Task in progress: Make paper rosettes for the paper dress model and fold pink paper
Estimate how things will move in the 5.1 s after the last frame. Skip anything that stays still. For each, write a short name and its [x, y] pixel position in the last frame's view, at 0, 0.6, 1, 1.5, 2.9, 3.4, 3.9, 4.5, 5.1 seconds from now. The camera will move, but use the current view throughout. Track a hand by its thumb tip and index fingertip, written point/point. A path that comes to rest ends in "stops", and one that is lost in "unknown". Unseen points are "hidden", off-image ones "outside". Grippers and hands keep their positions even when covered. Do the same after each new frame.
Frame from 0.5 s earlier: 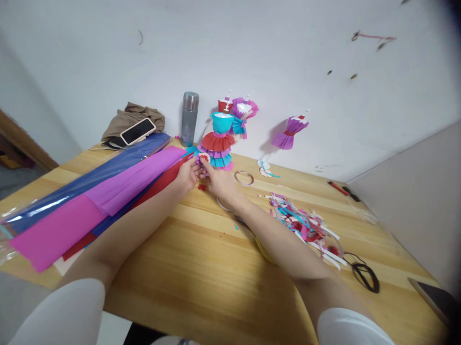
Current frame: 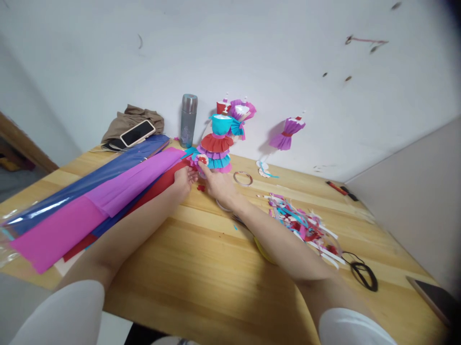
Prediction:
left hand: [189, 163]/[194, 164] [191, 158]/[197, 162] [202, 160]/[194, 155] [203, 159]/[196, 157] [186, 160]/[193, 163] [186, 160]/[195, 161] [196, 156]/[200, 157] stops

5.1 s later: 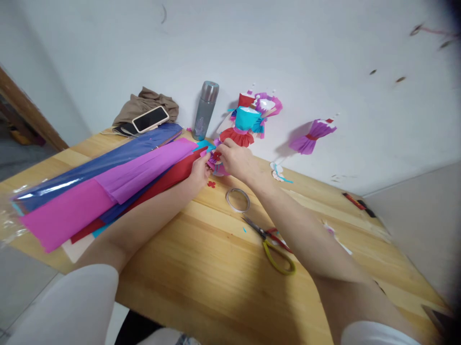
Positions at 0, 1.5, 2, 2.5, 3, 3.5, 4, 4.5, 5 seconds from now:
paper rosette with blue tails: [216, 157] [216, 155] [216, 155] [216, 155] [216, 155] [216, 155] [228, 144] [242, 171] [242, 171]
tiered paper dress model with turquoise bodice: [238, 136] [238, 136] [238, 136] [238, 136] [238, 136] [236, 138] [257, 128] [276, 132] [280, 132]
left hand: [211, 152]/[212, 152] [192, 150]/[203, 156] [207, 171]/[206, 174] [227, 192]/[221, 200] [232, 200]/[221, 204] [234, 203]/[223, 205] [235, 203]/[223, 205] [236, 204]/[224, 206] [235, 194]/[222, 203]
right hand: [223, 154]/[217, 152] [210, 259]/[204, 258] [205, 258]/[202, 257] [219, 232]/[219, 242] [249, 170]/[245, 175] [251, 98]/[252, 92] [288, 84]/[284, 91] [307, 95]/[303, 106] [314, 86]/[307, 91]

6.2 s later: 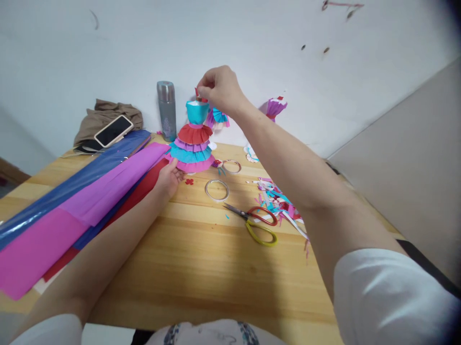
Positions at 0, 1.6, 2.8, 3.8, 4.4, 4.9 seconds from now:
thin white tape roll: [216, 190] [217, 189] [223, 196] [234, 198] [230, 186] [226, 185]
left hand: [178, 156]/[181, 162] [202, 175]/[201, 194] [222, 200]/[219, 206] [228, 200]/[221, 200] [223, 195]/[217, 195] [222, 193]/[216, 193]
right hand: [200, 93]/[196, 95] [234, 194]/[224, 199] [227, 198]/[224, 200] unknown

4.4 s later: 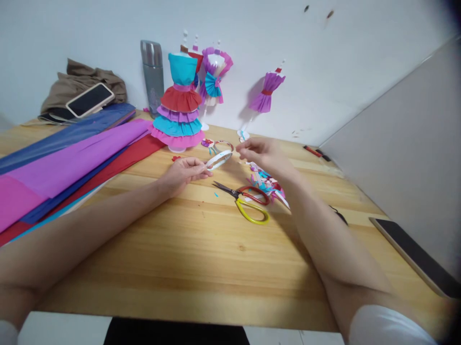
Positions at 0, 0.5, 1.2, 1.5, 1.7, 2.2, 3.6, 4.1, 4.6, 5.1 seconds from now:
thin white tape roll: [219, 160] [214, 159] [212, 159] [215, 159] [219, 160] [226, 165] [217, 161] [211, 172] stops
scissors with red and yellow handles: [238, 196] [237, 196] [239, 178] [235, 185] [232, 181] [227, 180] [230, 186] [238, 198] stops
left hand: [210, 167]/[204, 171] [209, 164]/[203, 168] [209, 163]/[203, 168] [211, 164]/[204, 168] [212, 166]/[205, 170] [219, 174]/[213, 179] [208, 172]/[205, 179] stops
right hand: [238, 152]/[235, 156] [245, 202]/[228, 190] [253, 190]/[229, 183] [256, 176]/[225, 198] [250, 171]/[222, 194] [234, 174]/[222, 187] [224, 197]/[234, 198] [242, 210]/[237, 195] [223, 138]/[219, 140] [209, 145]/[212, 143]

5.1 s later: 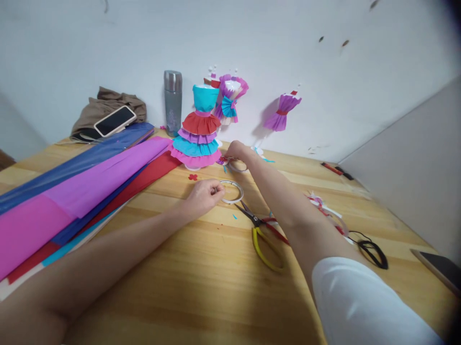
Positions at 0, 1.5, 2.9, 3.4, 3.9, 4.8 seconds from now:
paper rosette with blue tails: [223, 160] hidden [209, 199] stops
small piece of tape: hidden hidden [228, 181] [226, 181] [226, 184] [215, 172]
left hand: [224, 192]/[223, 197] [234, 187]/[228, 195] [229, 181]/[220, 192] [220, 178]/[222, 180] [224, 187]/[222, 190] [215, 169]/[210, 177]
right hand: [223, 160]/[226, 158] [225, 192]/[227, 198] [233, 178]/[236, 183] [231, 180]/[234, 185] [230, 183]/[231, 190] [222, 193]/[209, 167]

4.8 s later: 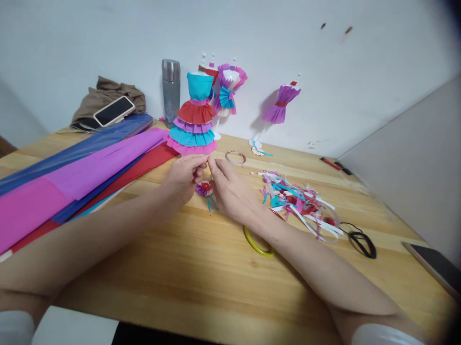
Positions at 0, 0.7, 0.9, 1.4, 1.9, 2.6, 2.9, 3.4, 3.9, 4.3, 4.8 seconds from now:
small piece of tape: [208, 160] [218, 161] [224, 172] [222, 174] [222, 170] hidden hidden hidden hidden hidden hidden
left hand: [208, 158]/[203, 164] [218, 162]/[210, 168] [225, 174]/[217, 175] [226, 178]/[218, 178] [222, 172]/[215, 176] [163, 146]/[173, 149] [165, 139]/[171, 148] [174, 135]/[174, 145] [181, 138]/[175, 144] [182, 137]/[176, 145] [185, 140]/[177, 143]
right hand: [214, 181]/[202, 155] [225, 165]/[214, 160] [223, 166]/[220, 169] [227, 174]/[227, 179] [228, 172]/[228, 173] [198, 139]/[196, 142] [190, 143]/[181, 140] [184, 139]/[188, 142] [185, 140]/[187, 146] stops

